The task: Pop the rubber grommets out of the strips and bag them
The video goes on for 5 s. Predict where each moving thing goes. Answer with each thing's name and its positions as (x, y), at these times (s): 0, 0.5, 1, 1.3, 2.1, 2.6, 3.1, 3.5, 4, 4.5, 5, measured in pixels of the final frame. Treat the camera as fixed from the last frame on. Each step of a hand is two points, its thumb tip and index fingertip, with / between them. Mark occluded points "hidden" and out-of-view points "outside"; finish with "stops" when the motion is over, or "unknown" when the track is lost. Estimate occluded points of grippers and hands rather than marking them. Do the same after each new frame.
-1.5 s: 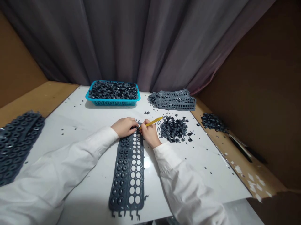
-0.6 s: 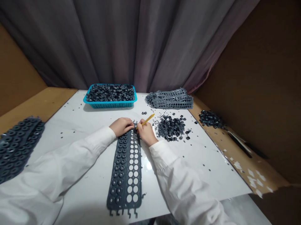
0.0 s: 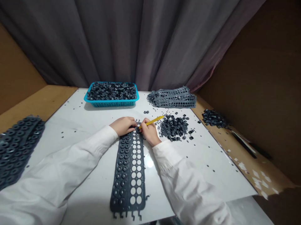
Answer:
left hand: (135, 128)/(137, 128) (135, 128)/(135, 130) (135, 127)/(136, 128) (134, 129)/(136, 128) (135, 129)/(135, 129) (135, 125)/(135, 127) stops

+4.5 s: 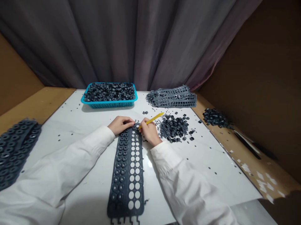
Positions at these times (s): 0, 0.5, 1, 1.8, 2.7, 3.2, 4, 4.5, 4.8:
dark gray rubber grommet strip: (127, 167) (128, 167) (128, 168) (127, 167) (128, 165) (133, 152) (125, 161) (118, 149) (122, 144)
yellow craft knife: (150, 121) (150, 120) (148, 119) (147, 119) (154, 119) (156, 167) (153, 104) (141, 125) (157, 174)
left hand: (135, 124)/(134, 125) (134, 125)/(136, 124) (134, 125)/(134, 126) (134, 121)/(134, 123) (132, 121)/(132, 120) (141, 102)/(136, 105) (98, 222)/(101, 210) outside/(116, 217) (124, 177)/(128, 172)
right hand: (143, 122)/(143, 126) (142, 122)/(142, 125) (142, 121)/(141, 124) (141, 121)/(142, 125) (145, 118)/(143, 121) (140, 165)/(150, 148) (147, 116)/(148, 105) (129, 121)/(128, 123) (141, 165)/(137, 174)

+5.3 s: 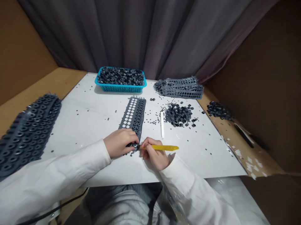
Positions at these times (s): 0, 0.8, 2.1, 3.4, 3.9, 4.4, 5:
yellow craft knife: (159, 148) (157, 147) (159, 142) (158, 136) (161, 134) (163, 132) (159, 130)
left hand: (135, 147)/(137, 145) (137, 148)/(134, 148) (136, 141)/(138, 141) (139, 133)/(138, 136) (140, 135)/(142, 135) (141, 123)/(140, 123) (142, 124)/(142, 126)
right hand: (145, 144)/(142, 150) (144, 144)/(144, 152) (146, 139)/(143, 144) (147, 135)/(145, 141) (149, 132)/(146, 135) (150, 130)/(147, 133) (148, 129)/(146, 133)

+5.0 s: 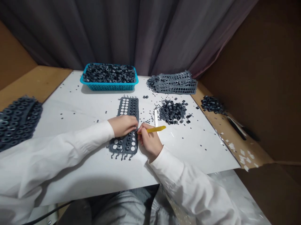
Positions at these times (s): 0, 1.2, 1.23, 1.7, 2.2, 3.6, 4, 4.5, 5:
yellow craft knife: (152, 130) (156, 123) (156, 123) (151, 121) (154, 118) (161, 128) (165, 130) (168, 131) (155, 130)
handful of small black rubber grommets: hidden hidden hidden hidden hidden (140, 112) (142, 117) (134, 114) hidden
left hand: (135, 124)/(135, 126) (134, 123)/(136, 122) (134, 125)/(136, 123) (136, 110)/(136, 110) (135, 121)/(137, 120) (141, 112)/(144, 112) (142, 117)/(143, 118) (133, 113)/(135, 115) (143, 110)/(142, 119)
right hand: (141, 129)/(139, 133) (144, 122)/(142, 125) (144, 122)/(142, 125) (142, 121)/(140, 125) (143, 118)/(141, 121) (144, 116)/(153, 117) (143, 119)/(157, 117) (143, 120)/(158, 118) (139, 121)/(148, 118)

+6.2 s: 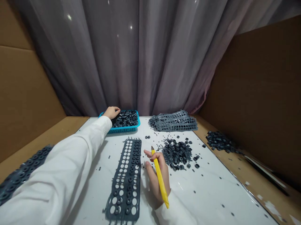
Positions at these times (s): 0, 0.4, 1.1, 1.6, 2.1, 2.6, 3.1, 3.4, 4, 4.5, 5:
dark gray rubber grommet strip: (127, 176) (127, 176) (127, 176) (129, 175) (126, 187) (127, 188) (128, 189) (129, 187) (129, 185) stops
yellow craft knife: (160, 178) (160, 176) (163, 171) (167, 167) (159, 167) (158, 168) (156, 166) (158, 165) (156, 162) (159, 161) (157, 158)
left hand: (121, 111)/(120, 110) (120, 110)/(119, 110) (120, 110)/(120, 110) (128, 214)/(128, 221) (133, 212)/(132, 209) (138, 172)/(141, 169) (139, 171)/(137, 173) (137, 150)/(135, 153) (140, 167)/(140, 166) (135, 148)/(136, 148) (140, 162)/(142, 162)
right hand: (148, 161)/(153, 161) (148, 160)/(153, 160) (153, 155)/(154, 156) (158, 154)/(156, 149) (146, 168)/(143, 170) (146, 167)/(144, 174) (145, 167)/(145, 174) (146, 165)/(145, 171) (146, 163)/(145, 169) (146, 160)/(145, 165) (145, 158)/(145, 164)

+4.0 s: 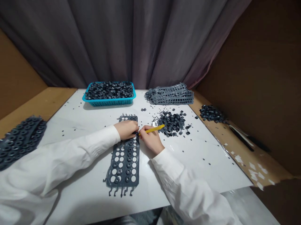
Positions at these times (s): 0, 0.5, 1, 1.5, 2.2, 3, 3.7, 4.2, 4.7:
yellow craft knife: (152, 130) (155, 129) (152, 127) (154, 125) (152, 123) (154, 120) (156, 118) (154, 117) (157, 115)
left hand: (135, 135)/(136, 134) (131, 118)/(132, 119) (136, 131)/(137, 131) (133, 116)/(133, 118) (137, 124)/(138, 126) (139, 122)/(141, 122) (136, 111)/(137, 111) (140, 121)/(142, 120) (138, 110)/(139, 109)
right hand: (141, 131)/(141, 136) (142, 129)/(140, 133) (141, 127)/(141, 132) (142, 125)/(141, 128) (142, 125)/(142, 128) (145, 121)/(143, 123) (145, 118)/(144, 121) (145, 117)/(144, 120) (147, 114)/(146, 117)

